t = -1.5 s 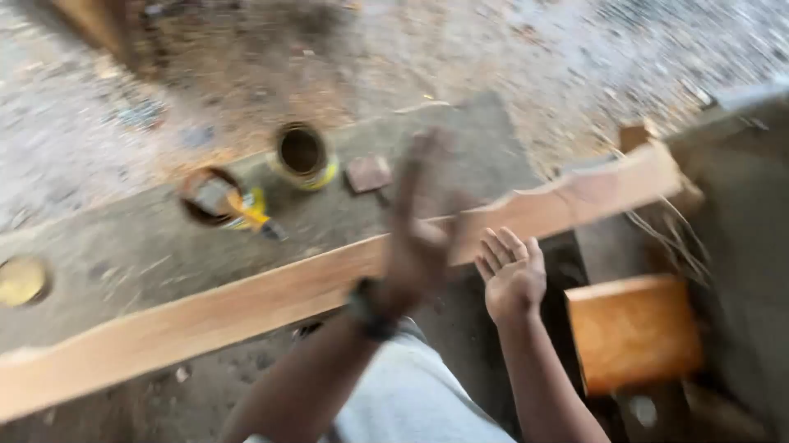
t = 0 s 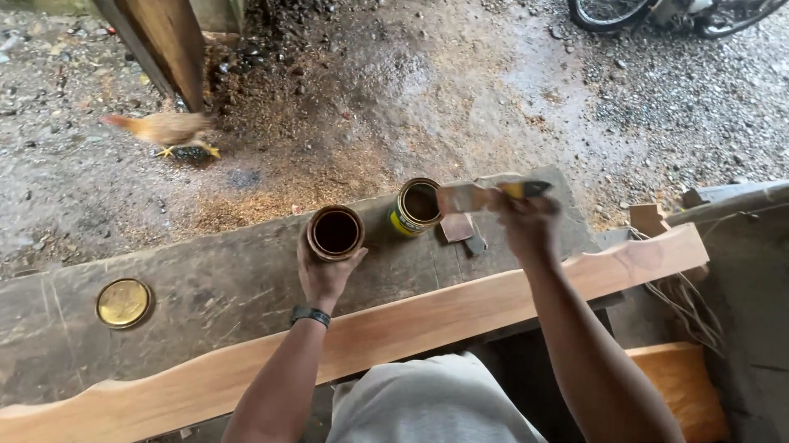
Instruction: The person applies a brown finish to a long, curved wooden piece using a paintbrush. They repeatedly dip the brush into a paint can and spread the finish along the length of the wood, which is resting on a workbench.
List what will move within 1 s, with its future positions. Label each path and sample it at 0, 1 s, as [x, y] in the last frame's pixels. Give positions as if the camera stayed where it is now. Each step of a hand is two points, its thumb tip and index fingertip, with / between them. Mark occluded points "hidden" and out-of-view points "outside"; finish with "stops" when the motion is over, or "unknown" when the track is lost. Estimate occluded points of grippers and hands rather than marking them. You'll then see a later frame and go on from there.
green can of amber varnish with gold rim: [417, 207] [433, 210]
left hand: [363, 252]/[311, 218] [456, 223]/[427, 188]

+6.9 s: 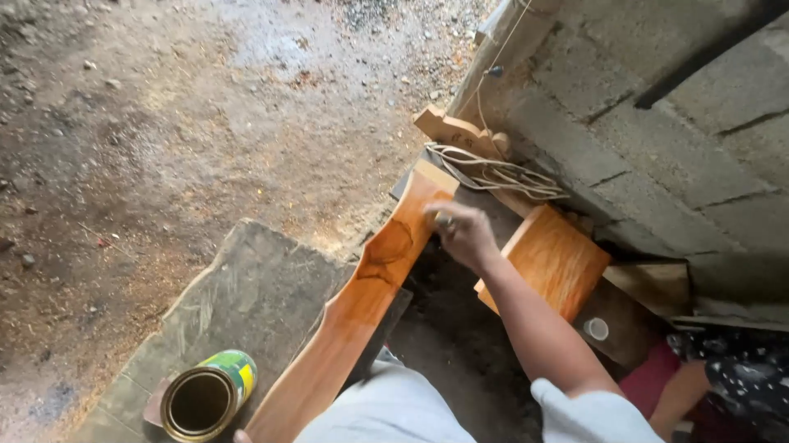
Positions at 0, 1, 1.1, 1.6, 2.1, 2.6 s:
yellow-handled paintbrush: [441, 220] [409, 181] [421, 155] [383, 210] [422, 164] [419, 201]
right hand: [434, 218]/[423, 212] [412, 188]/[403, 186] [418, 165]/[412, 160] [387, 206]/[380, 214] [415, 168]/[410, 167] [412, 197]/[402, 195]

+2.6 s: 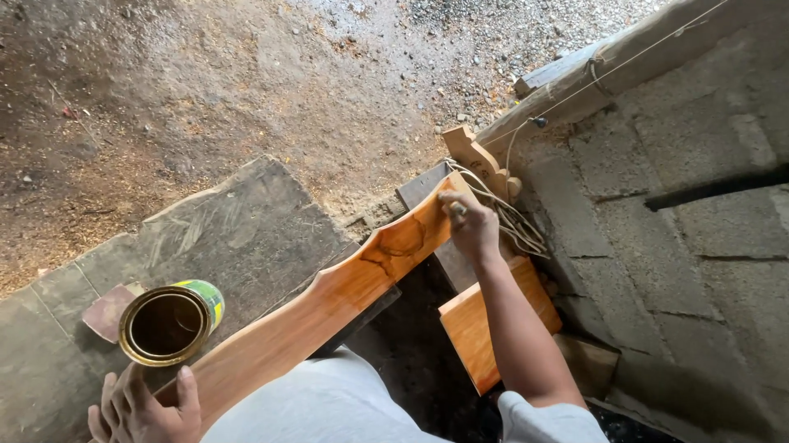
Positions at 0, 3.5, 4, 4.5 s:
yellow-handled paintbrush: [455, 209] [428, 245] [458, 237] [523, 196]
green can of amber varnish with gold rim: [171, 322] hidden [191, 320] [177, 322]
right hand: [449, 202]/[441, 196] [428, 256]/[423, 244] [460, 235]/[452, 228] [507, 194]/[509, 190]

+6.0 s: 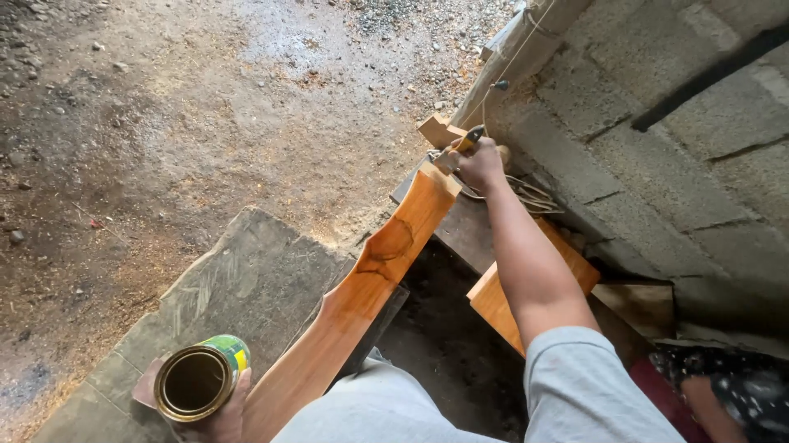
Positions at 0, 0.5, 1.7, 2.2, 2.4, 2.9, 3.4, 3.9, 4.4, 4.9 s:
yellow-handled paintbrush: [459, 149] [470, 169] [483, 150] [421, 200] [455, 149] [463, 152] [376, 250] [268, 351] [349, 291] [287, 415]
green can of amber varnish with gold rim: [202, 378] [203, 376] hidden hidden hidden [207, 373] [237, 350] [259, 370] [247, 380] [152, 422]
left hand: [250, 370]/[163, 364] [248, 371]/[181, 360] unknown
right hand: [450, 154]/[450, 149] [463, 172]/[461, 166] [463, 161]/[466, 151] [424, 210]/[420, 206] [446, 156]/[440, 153] [451, 157]/[450, 151] [375, 248]/[370, 243] [265, 368]/[265, 351] [339, 297]/[338, 290] [299, 400]/[279, 390]

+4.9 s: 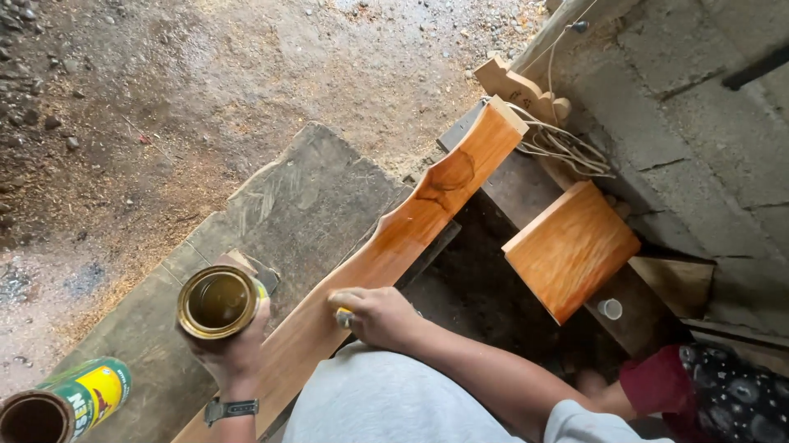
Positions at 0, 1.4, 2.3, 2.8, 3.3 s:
yellow-handled paintbrush: [344, 316] [461, 231] [344, 312] [352, 288] [511, 107]
green can of amber varnish with gold rim: [223, 304] [201, 332] stops
left hand: [266, 300]/[190, 296] [238, 383]/[185, 376] [273, 357]/[262, 351] [276, 350]/[259, 340] [276, 343]/[263, 341]
right hand: [355, 305]/[339, 293] [445, 234]/[432, 241] [342, 314]/[335, 311] [360, 281]/[352, 275] [505, 112]/[497, 111]

